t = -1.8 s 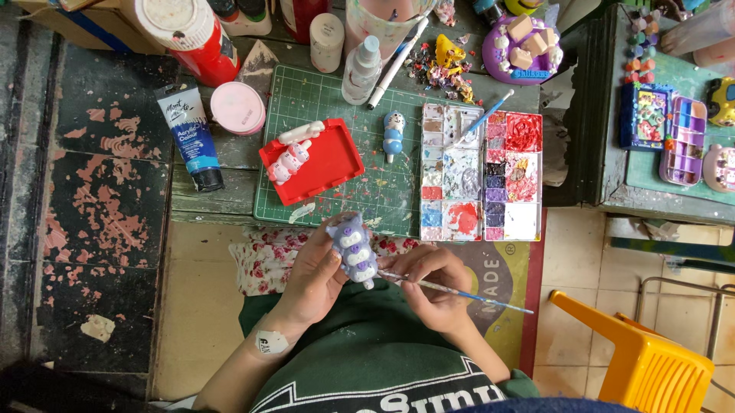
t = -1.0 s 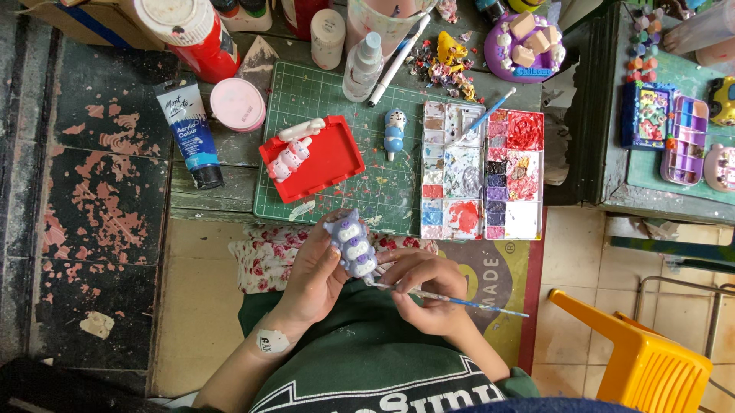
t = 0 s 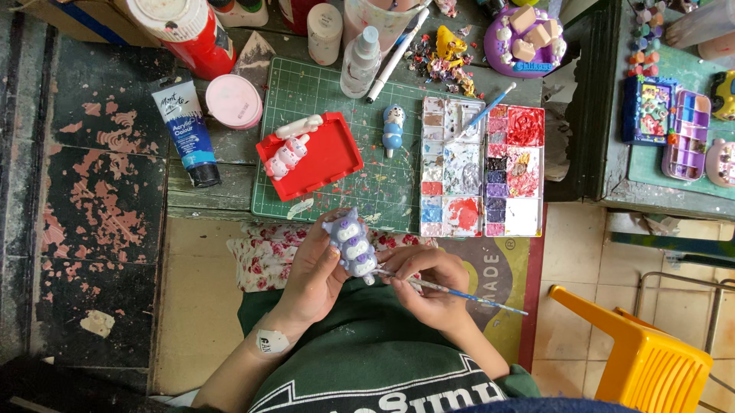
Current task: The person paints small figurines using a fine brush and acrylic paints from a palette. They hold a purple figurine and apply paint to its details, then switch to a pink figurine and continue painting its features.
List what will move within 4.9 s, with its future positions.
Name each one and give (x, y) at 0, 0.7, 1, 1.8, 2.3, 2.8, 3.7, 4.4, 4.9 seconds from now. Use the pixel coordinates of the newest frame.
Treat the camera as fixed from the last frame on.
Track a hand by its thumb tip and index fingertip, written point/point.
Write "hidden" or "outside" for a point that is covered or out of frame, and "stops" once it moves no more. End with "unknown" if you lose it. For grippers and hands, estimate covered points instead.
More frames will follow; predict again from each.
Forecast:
purple and white figurine: (353, 245) (353, 206) (335, 223) (317, 232) (301, 230) stops
thin blue-handled paintbrush: (451, 291) (546, 237) (518, 244) (606, 196) outside hidden hidden hidden hidden
thin red-handled paintbrush: hidden hidden hidden hidden hidden hidden hidden outside (583, 193)
left hand: (333, 247)/(345, 210) (338, 214)/(343, 177) (319, 231)/(326, 191) (299, 238)/(314, 203) (283, 235)/(297, 202) stops
right hand: (394, 277)/(402, 275) (516, 201)/(525, 197) (488, 212)/(493, 208) (592, 151)/(593, 152) outside outside outside outside (602, 181)/(598, 168)

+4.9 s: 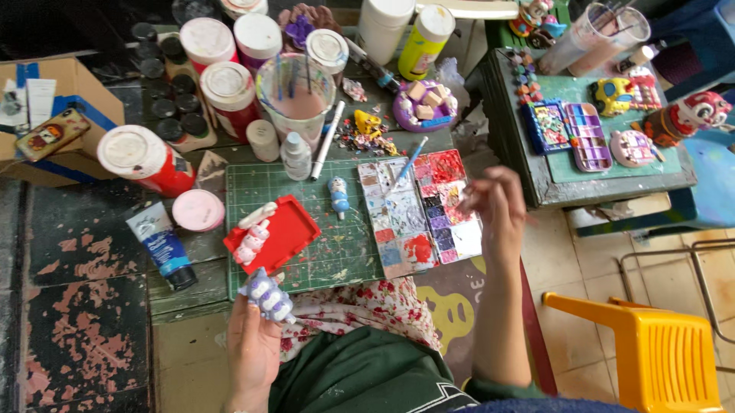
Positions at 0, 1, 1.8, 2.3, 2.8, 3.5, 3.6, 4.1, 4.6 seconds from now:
purple and white figurine: (269, 296) (288, 294) (289, 295) (289, 297) (293, 295) (311, 301) (325, 304) (339, 317) (347, 324)
thin red-handled paintbrush: (485, 201) (469, 244) (474, 207) (478, 227) (472, 238) (477, 260) (466, 289) (435, 278) (431, 271)
left hand: (253, 301)/(261, 276) (274, 298)/(283, 276) (274, 299)/(284, 278) (275, 300)/(284, 277) (277, 300)/(286, 273) (296, 310)/(294, 277) (312, 314)/(308, 279) (323, 327)/(327, 286) (333, 333)/(335, 292)
right hand: (494, 187)/(488, 179) (446, 228)/(448, 225) (450, 193)/(448, 198) (454, 210)/(450, 211) (447, 222)/(445, 223) (441, 241)/(455, 250) (431, 266)/(441, 264) (400, 287)/(396, 288) (396, 289)/(389, 295)

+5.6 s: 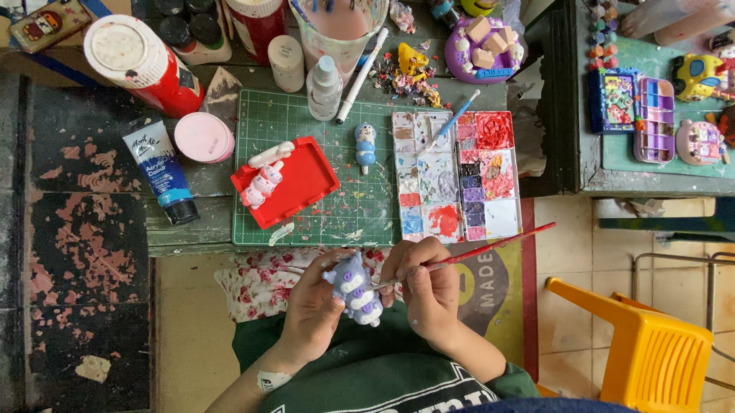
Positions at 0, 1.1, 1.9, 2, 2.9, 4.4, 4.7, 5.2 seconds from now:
purple and white figurine: (355, 290) (349, 279) (336, 258) (335, 259) (335, 258) (360, 299) stops
thin red-handled paintbrush: (465, 255) (525, 220) (513, 192) (507, 188) (529, 153) (479, 284) (478, 291) (479, 297)
left hand: (340, 298)/(348, 252) (327, 277)/(344, 245) (313, 254)/(338, 242) (313, 254)/(338, 242) (313, 253)/(337, 240) (339, 289)/(363, 259) (340, 287)/(360, 256) (345, 292)/(360, 256)
right hand: (418, 268)/(407, 271) (479, 206)/(472, 208) (475, 175)/(478, 176) (467, 176)/(472, 175) (482, 152)/(486, 157) (430, 287)/(436, 281) (414, 286)/(430, 282) (415, 290)/(431, 286)

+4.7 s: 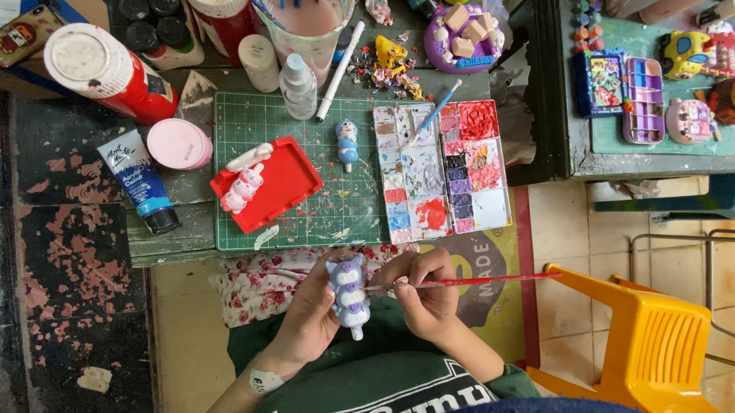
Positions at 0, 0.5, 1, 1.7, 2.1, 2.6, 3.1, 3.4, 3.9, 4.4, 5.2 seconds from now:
purple and white figurine: (349, 294) (351, 294) (352, 292) (351, 291) (352, 290) (346, 289) (334, 286) (333, 286) (344, 280) (351, 283) (352, 285)
thin red-handled paintbrush: (464, 282) (465, 288) (475, 307) (474, 305) (475, 300) (505, 279) (494, 199) (484, 192) (517, 237) (481, 317) (477, 323)
left hand: (327, 286)/(347, 253) (332, 291)/(346, 253) (335, 291)/(347, 250) (334, 290)/(346, 249) (335, 290)/(346, 250) (329, 293)/(342, 252) (314, 289)/(323, 252) (315, 290)/(325, 251) (326, 285)/(334, 249) (346, 299)/(336, 253) (348, 305)/(337, 257)
right hand: (400, 281)/(416, 276) (402, 285)/(418, 280) (401, 289)/(416, 285) (403, 288)/(416, 284) (406, 284)/(420, 281) (439, 248)/(449, 250) (450, 189)/(456, 188) (446, 184)/(452, 185) (458, 210)/(458, 205) (404, 292)/(420, 287) (396, 294)/(413, 292)

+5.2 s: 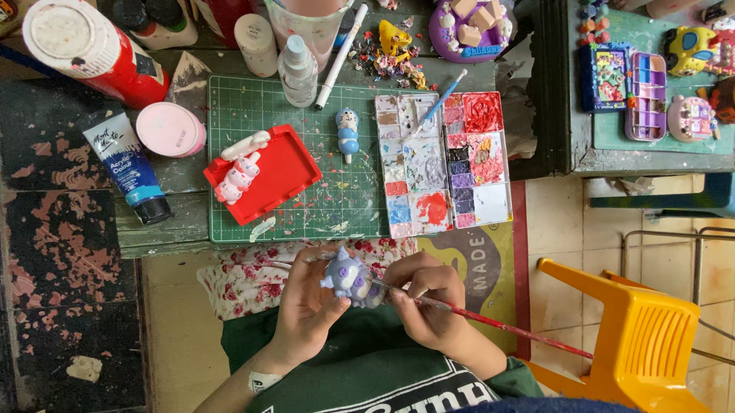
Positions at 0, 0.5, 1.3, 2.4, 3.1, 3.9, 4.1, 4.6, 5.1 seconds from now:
thin red-handled paintbrush: (480, 319) (481, 322) (477, 329) (478, 323) (481, 325) (485, 336) (484, 334) (499, 306) (441, 341)
left hand: (348, 299)/(336, 250) (347, 300)/(336, 251) (346, 300)/(335, 251) (345, 304)/(336, 255) (347, 300)/(338, 252) (349, 301)/(344, 256) (349, 301)/(344, 256) (344, 300)/(334, 254) (350, 304)/(331, 264)
right hand: (397, 288)/(415, 287) (398, 291)/(414, 290) (393, 299)/(411, 296) (397, 294)/(414, 293) (395, 293)/(414, 290) (403, 301)/(420, 303) (403, 297)/(420, 300) (433, 267)/(433, 262) (427, 329)/(427, 319)

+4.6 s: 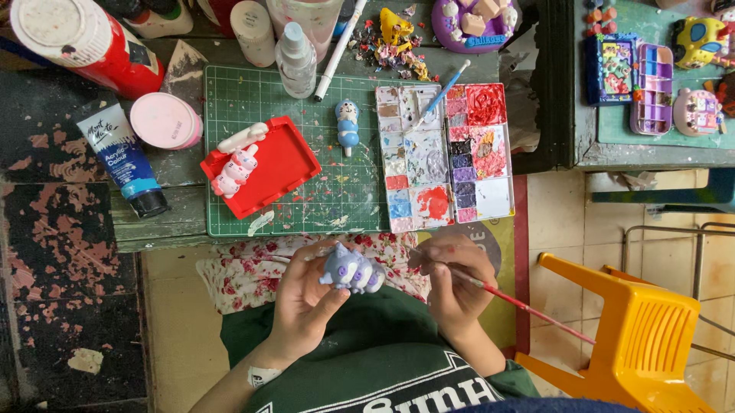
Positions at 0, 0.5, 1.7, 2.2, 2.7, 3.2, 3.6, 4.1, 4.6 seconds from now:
purple and white figurine: (351, 271) (350, 268) (348, 267) (347, 268) (346, 270) (325, 267) (270, 253) (278, 249) (297, 253)
thin red-handled paintbrush: (505, 297) (446, 332) (442, 335) (438, 334) (474, 336) (524, 218) (510, 198) (540, 207) (521, 199)
left hand: (345, 291)/(334, 244) (351, 294)/(331, 253) (348, 293)/(328, 246) (347, 296)/(327, 248) (344, 293)/(327, 248) (313, 281)/(313, 240) (245, 252)/(265, 228) (256, 248)/(273, 224) (277, 263)/(295, 232)
right hand: (436, 257)/(437, 252) (431, 319)/(430, 310) (427, 321)/(420, 313) (417, 321)/(418, 316) (479, 318)/(454, 289) (489, 188)/(491, 188) (480, 181)/(482, 180) (510, 190)/(506, 192) (489, 184)/(489, 185)

